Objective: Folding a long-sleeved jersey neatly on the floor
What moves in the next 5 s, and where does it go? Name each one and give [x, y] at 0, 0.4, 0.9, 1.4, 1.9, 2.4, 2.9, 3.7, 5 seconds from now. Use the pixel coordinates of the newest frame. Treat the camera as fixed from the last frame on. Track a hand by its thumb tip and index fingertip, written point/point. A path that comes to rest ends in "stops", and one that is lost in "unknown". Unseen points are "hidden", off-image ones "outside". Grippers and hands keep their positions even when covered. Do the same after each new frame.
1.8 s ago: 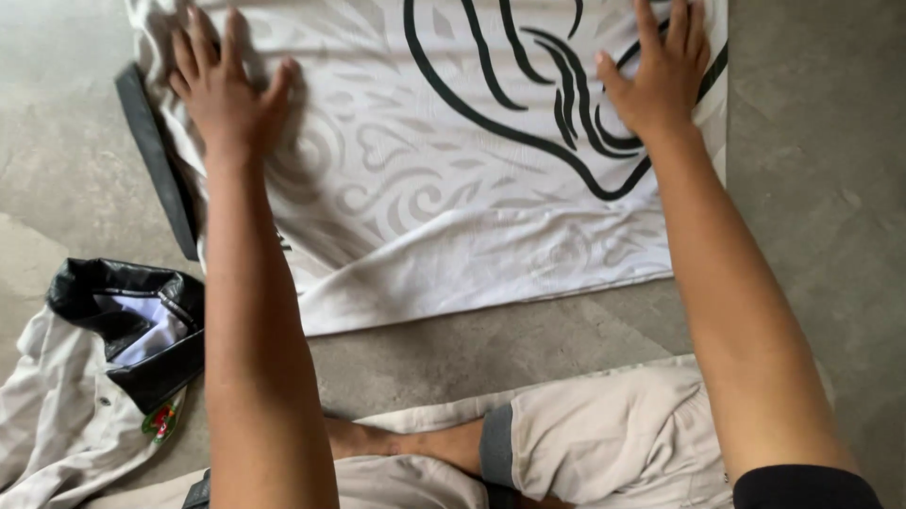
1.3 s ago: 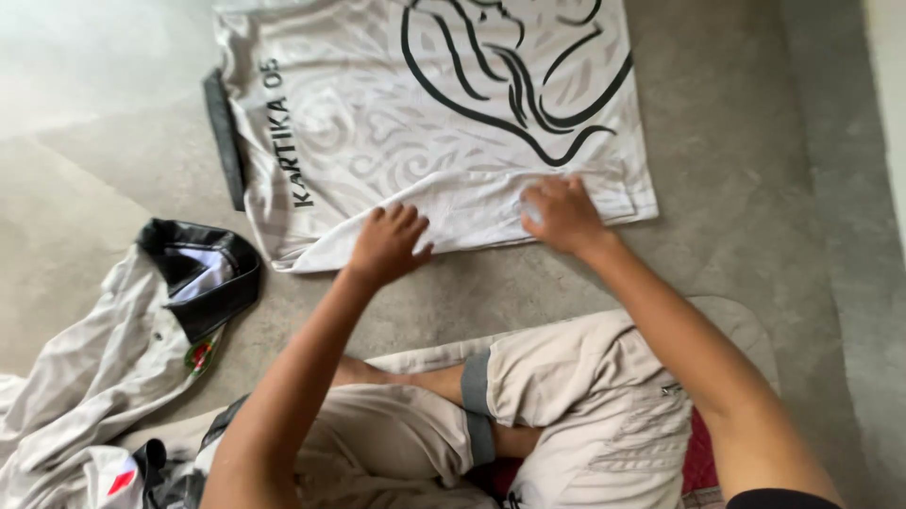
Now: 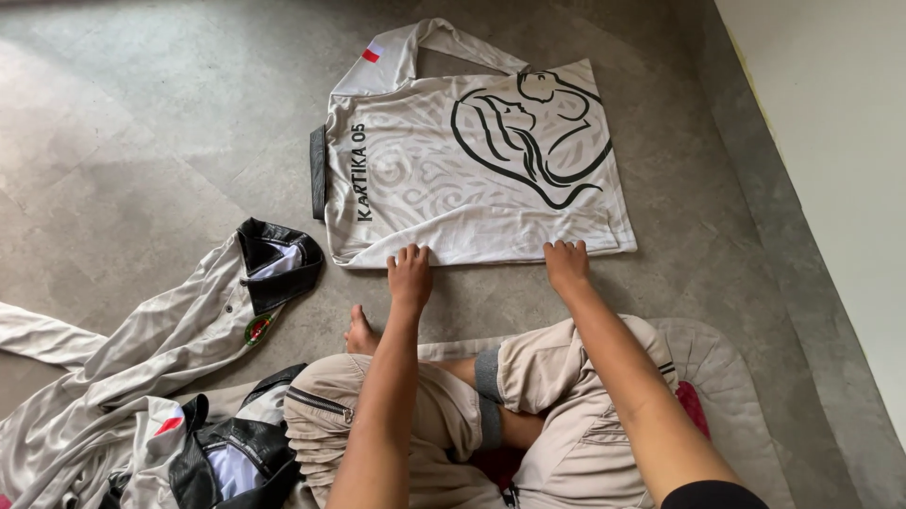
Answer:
white long-sleeved jersey with mother-and-child print: [467, 158] [465, 166] [471, 192] [468, 192] [468, 183] [467, 181] stops
left hand: [422, 269]/[425, 255] [420, 271]/[419, 260] [453, 304]/[454, 278] [500, 306]/[500, 282] [481, 300]/[478, 282] [486, 296]/[485, 283] [517, 285]/[511, 271] [573, 270]/[574, 240] [552, 257]/[544, 223]
right hand: [554, 254]/[549, 253] [552, 260]/[546, 260] [547, 303]/[548, 289] [561, 316]/[570, 310] [557, 277]/[563, 267] [595, 252]/[608, 243] [601, 264]/[611, 260] [594, 248]/[603, 246] [588, 238]/[586, 236]

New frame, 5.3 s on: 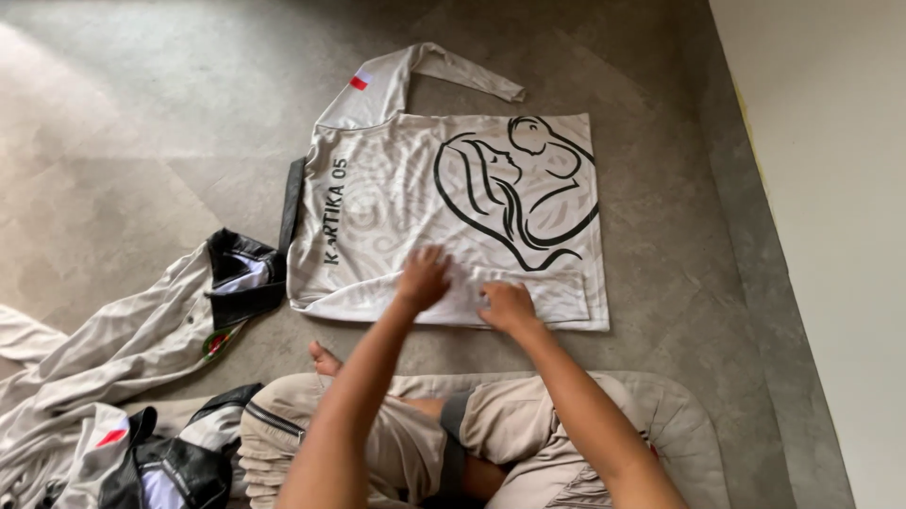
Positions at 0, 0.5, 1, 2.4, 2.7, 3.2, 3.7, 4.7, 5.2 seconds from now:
white long-sleeved jersey with mother-and-child print: [443, 212] [436, 212] [411, 208] [440, 205] stops
left hand: [451, 281]/[449, 258] [305, 284]/[298, 281] [284, 294]/[281, 301] [489, 330]/[487, 313] [494, 320]/[493, 305] [492, 328]/[494, 312] [437, 329]/[440, 312] [397, 310]/[394, 304] [382, 306]/[380, 303]
right hand: [478, 308]/[482, 295] [491, 310]/[495, 307] [352, 314]/[352, 296] [582, 290]/[593, 282] [585, 287]/[595, 278] [590, 274]/[598, 263] [535, 323]/[535, 304] [548, 304]/[545, 294] [553, 308]/[556, 299]

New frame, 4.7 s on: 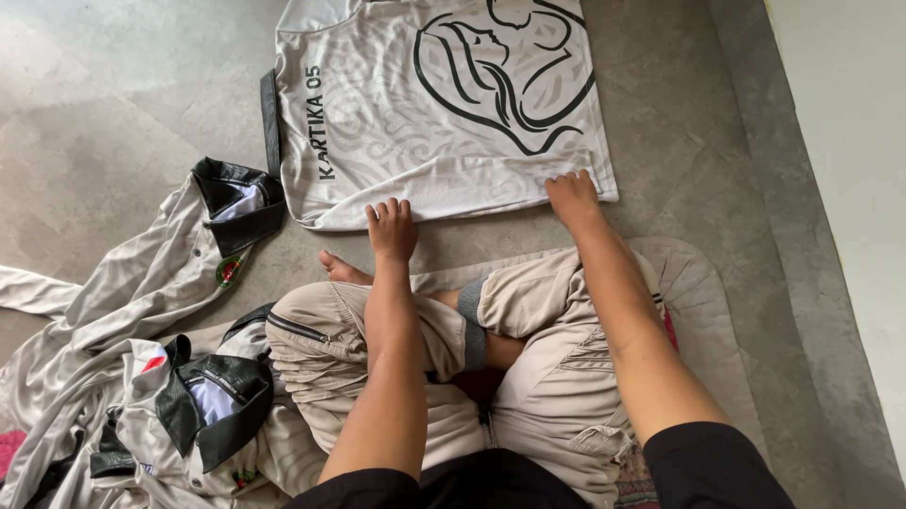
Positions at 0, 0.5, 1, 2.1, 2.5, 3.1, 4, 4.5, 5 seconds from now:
white long-sleeved jersey with mother-and-child print: [432, 99] [432, 99] [438, 105] [437, 113] [435, 110] [436, 112] [446, 116] [461, 147] [457, 144]
left hand: [405, 221]/[401, 215] [389, 219]/[387, 217] [396, 215]/[386, 215] [340, 143]/[327, 139] [312, 213]/[311, 213] [300, 188]/[289, 174] [412, 207]/[412, 201] [421, 221]/[421, 221] [412, 197]/[414, 181]
right hand: [555, 194]/[551, 185] [561, 197]/[563, 189] [571, 191]/[574, 191] [477, 176]/[480, 150] [479, 201]/[470, 186] [507, 191]/[504, 185] [537, 184]/[535, 177] [552, 198]/[546, 187] [534, 181]/[525, 167]

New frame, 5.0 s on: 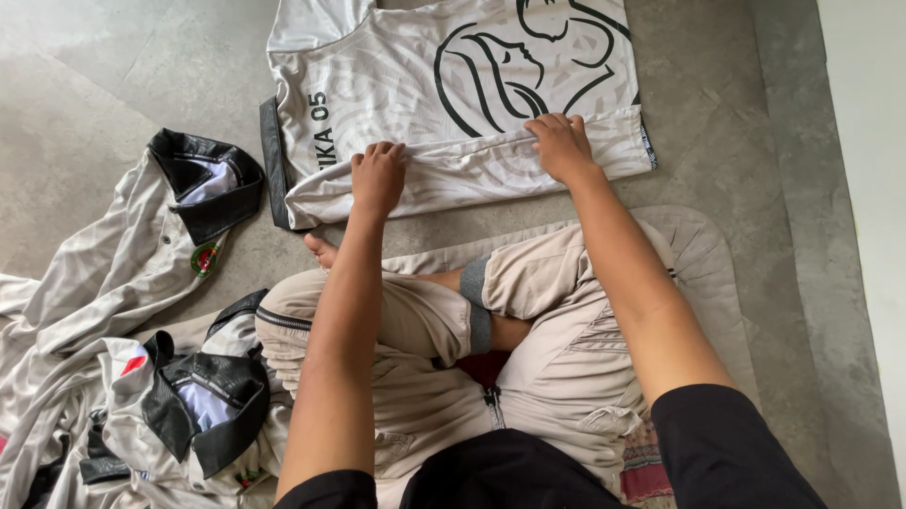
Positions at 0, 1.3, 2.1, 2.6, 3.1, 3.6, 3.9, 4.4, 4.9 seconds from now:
white long-sleeved jersey with mother-and-child print: [450, 102] [447, 95] [448, 99] [447, 97] [449, 94] [444, 92] [448, 94] [433, 105] [428, 103]
left hand: [402, 166]/[403, 146] [403, 160]/[399, 155] [448, 179]/[451, 154] [465, 210]/[469, 193] [354, 164]/[356, 157] [318, 172]/[316, 166] [395, 205]/[397, 189] [300, 199]/[294, 188] [298, 198]/[293, 188]
right hand: [537, 143]/[527, 127] [587, 131]/[601, 105] [617, 124]/[628, 112] [644, 125]/[645, 116] [481, 202]/[477, 189] [507, 202]/[506, 191] [505, 201]/[497, 184] [421, 190]/[416, 169] [359, 170]/[359, 159]

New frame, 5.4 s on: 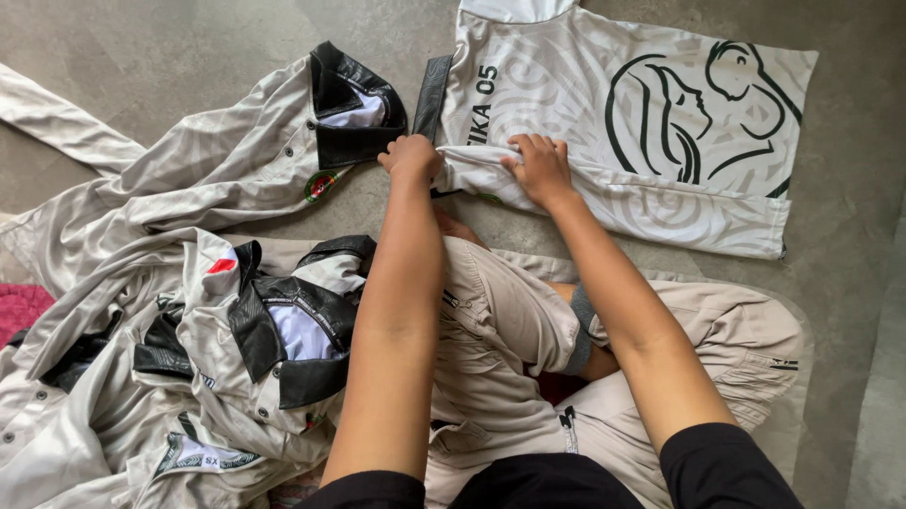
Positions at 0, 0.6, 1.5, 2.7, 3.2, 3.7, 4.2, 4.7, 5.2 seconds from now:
left hand: [441, 157]/[416, 150] [433, 191]/[425, 175] [581, 210]/[585, 170] [579, 216]/[578, 165] stops
right hand: [499, 158]/[510, 144] [543, 212]/[542, 202] [717, 215]/[726, 197] [680, 227]/[693, 207] [696, 237]/[728, 211] [757, 233]/[779, 230] [758, 212]/[764, 199] [746, 224]/[762, 211] [694, 227]/[719, 190]

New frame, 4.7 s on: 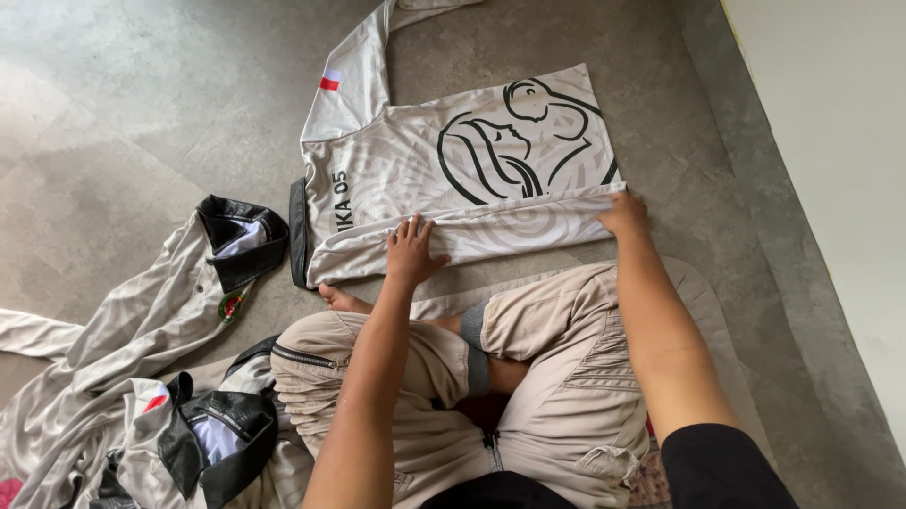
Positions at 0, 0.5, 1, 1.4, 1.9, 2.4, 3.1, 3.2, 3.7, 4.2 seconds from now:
left hand: [447, 262]/[431, 222] [447, 263]/[432, 224] [448, 264]/[431, 222] [444, 262]/[408, 216] [447, 265]/[414, 219] stops
right hand: [600, 216]/[611, 201] [556, 234]/[566, 197] [542, 235]/[549, 187] [541, 243]/[542, 197] [545, 245]/[546, 198] [546, 244]/[546, 199] [545, 239]/[549, 197] [546, 240]/[550, 197] [548, 241]/[552, 198] [551, 247]/[554, 200]

